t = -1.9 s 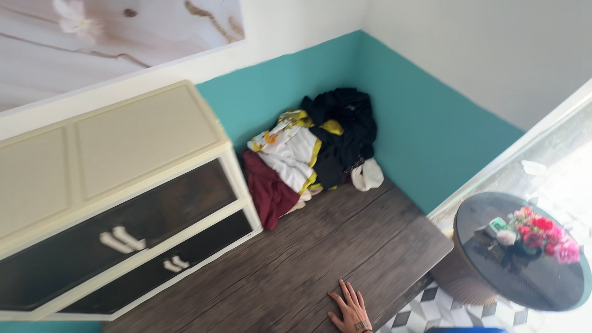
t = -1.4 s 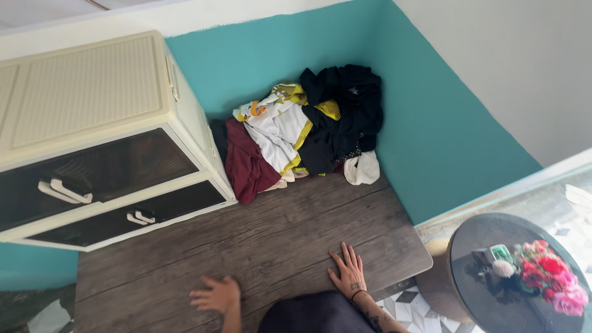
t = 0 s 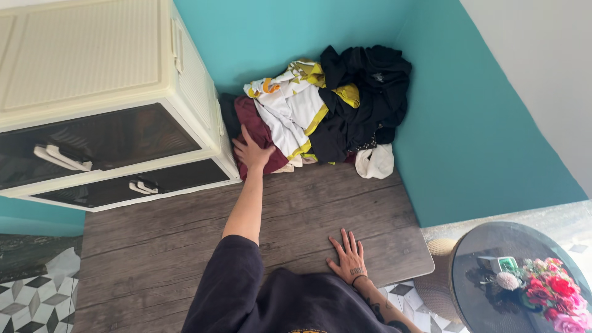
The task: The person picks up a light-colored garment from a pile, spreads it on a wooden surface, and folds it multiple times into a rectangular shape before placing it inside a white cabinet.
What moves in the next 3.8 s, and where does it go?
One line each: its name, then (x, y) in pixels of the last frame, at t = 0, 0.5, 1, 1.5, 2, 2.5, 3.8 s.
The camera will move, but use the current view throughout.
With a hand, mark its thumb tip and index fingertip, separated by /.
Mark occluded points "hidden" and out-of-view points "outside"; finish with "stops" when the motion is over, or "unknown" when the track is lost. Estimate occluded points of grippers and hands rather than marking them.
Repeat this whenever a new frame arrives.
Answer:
cream T-shirt: (290, 165) (290, 165) (290, 165) (277, 161) (279, 173) (301, 250) (298, 228)
maroon garment: (257, 137) (261, 134) (258, 76) (251, 118) stops
left hand: (271, 148)/(244, 127) (260, 122)/(252, 120) (251, 60)/(238, 44) (272, 158)/(257, 158) (274, 185)/(269, 189) (318, 285)/(312, 283) (301, 253)/(287, 237)
right hand: (327, 261)/(332, 237) (325, 262)/(329, 239) (325, 260)/(330, 237) (326, 258)/(331, 235) (325, 259)/(329, 237) (315, 229)/(329, 210) (333, 238)/(336, 237)

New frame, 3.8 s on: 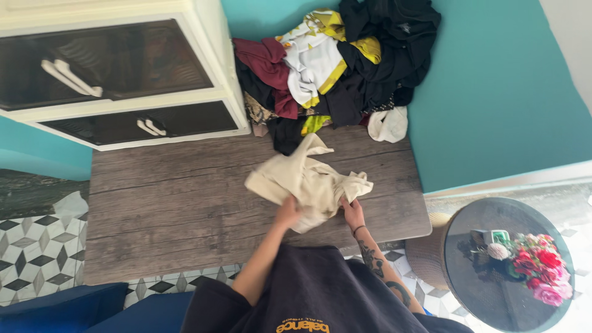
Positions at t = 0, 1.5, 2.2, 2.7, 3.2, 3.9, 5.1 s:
cream T-shirt: (307, 183) (246, 203) (264, 203) (281, 158) (269, 173) (272, 174) (267, 183)
left hand: (308, 207)/(295, 191) (232, 221)/(224, 210) (213, 208)/(215, 204) (205, 185)/(210, 175) (220, 228)/(211, 226) (241, 230)/(246, 223) (220, 235)/(223, 225)
right hand: (340, 196)/(343, 196) (285, 221)/(292, 198) (327, 199)/(331, 195) (362, 103)/(359, 85) (313, 207)/(313, 209) (319, 185)/(318, 189) (327, 183)/(319, 179)

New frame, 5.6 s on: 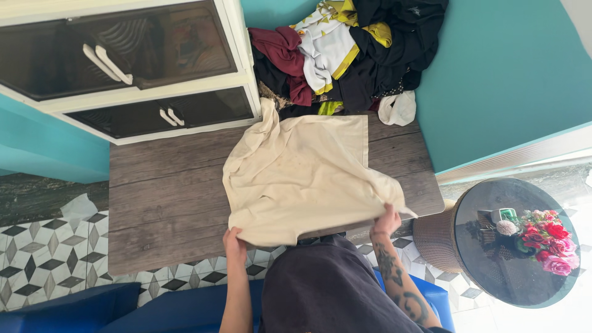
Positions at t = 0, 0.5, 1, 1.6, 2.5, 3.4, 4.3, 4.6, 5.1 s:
cream T-shirt: (301, 180) (304, 175) (305, 175) (318, 195) (309, 120) (308, 188) (310, 171) stops
left hand: (238, 226)/(239, 218) (260, 209)/(237, 213) (243, 217)/(240, 214) (285, 255)/(283, 254) (216, 164)/(210, 163) (241, 242)/(243, 242) (220, 200)/(230, 194) (238, 197)/(230, 196) (250, 175)/(243, 172)
right hand: (389, 202)/(386, 203) (390, 194)/(393, 198) (392, 190)/(395, 189) (366, 233)/(369, 229) (410, 127)/(414, 121) (407, 197)/(407, 195) (399, 175)/(401, 168) (385, 185)/(389, 173) (306, 189)/(309, 188)

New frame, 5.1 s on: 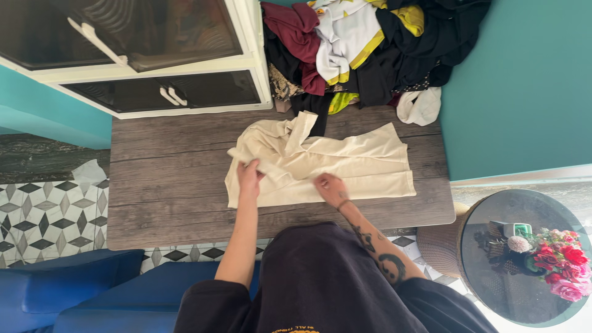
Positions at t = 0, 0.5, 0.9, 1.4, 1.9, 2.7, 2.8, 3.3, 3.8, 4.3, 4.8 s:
cream T-shirt: (317, 166) (320, 166) (319, 165) (319, 166) (315, 165) (319, 161) (319, 162) (319, 164) (317, 193) (315, 194) (318, 188)
left hand: (257, 160)/(250, 156) (269, 164)/(271, 161) (250, 188)/(250, 184) (249, 197)/(237, 192) (273, 177)/(272, 167) (264, 174)/(256, 162) (253, 178)/(238, 167) (236, 198)/(230, 200) (235, 225)/(221, 215) (289, 136)/(281, 122) (330, 129)/(325, 130)
right hand: (313, 181)/(317, 180) (293, 164)/(288, 166) (285, 186)/(294, 190) (298, 189)/(304, 195) (399, 181)/(397, 169) (402, 171)/(418, 157) (403, 176)/(425, 170) (407, 187)/(415, 187) (412, 211)/(426, 204) (373, 168)/(372, 150) (373, 165)/(376, 161)

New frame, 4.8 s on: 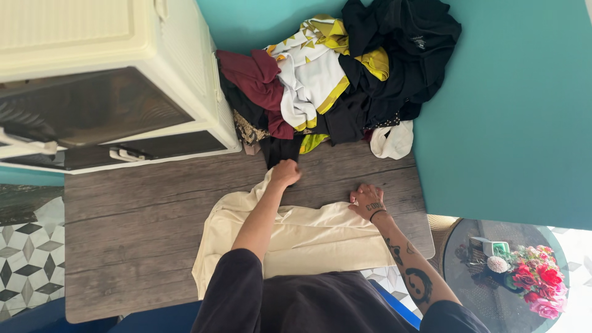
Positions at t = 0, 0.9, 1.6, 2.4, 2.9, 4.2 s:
cream T-shirt: (296, 236) (303, 235) (300, 222) (302, 219) (296, 228) (293, 236)
black garment: (280, 152) (267, 151) stops
left hand: (304, 173)/(299, 173) (242, 186)/(231, 176) (222, 168)/(210, 159) (207, 154)/(206, 157) (202, 177)/(201, 180) (223, 239)/(212, 227)
right hand: (350, 209)/(353, 203) (364, 194)/(366, 190) (375, 164)/(377, 161) (379, 164)/(382, 161) (385, 180)/(385, 177) (329, 217)/(331, 205)

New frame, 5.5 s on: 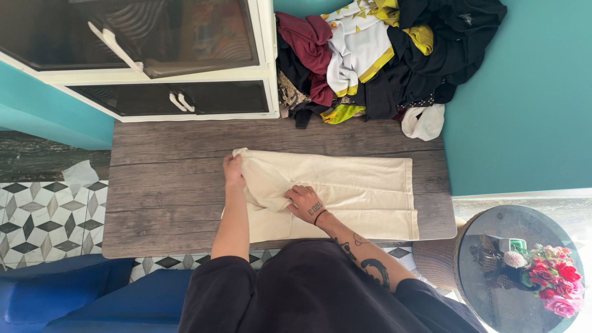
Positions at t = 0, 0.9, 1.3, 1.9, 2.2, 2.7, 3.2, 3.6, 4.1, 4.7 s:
cream T-shirt: (324, 196) (323, 197) (321, 197) (318, 194) (320, 190) (319, 191) (314, 196) (315, 199) (307, 196) (311, 201)
left hand: (241, 152)/(237, 151) (251, 175)/(242, 174) (243, 180)/(236, 171) (262, 194)/(238, 181) (257, 200)/(258, 190) (253, 170)/(257, 166) (240, 177)/(238, 178) (238, 179)/(234, 180) (356, 181)/(361, 173) (395, 164)/(396, 157)
right hand: (291, 204)/(289, 198) (292, 199)/(292, 194) (290, 202)/(289, 196) (284, 201)/(285, 192) (281, 200)/(282, 192) (281, 167)/(287, 162) (269, 190)/(274, 170) (314, 197)/(323, 178) (402, 220)/(413, 215) (406, 224)/(411, 223)

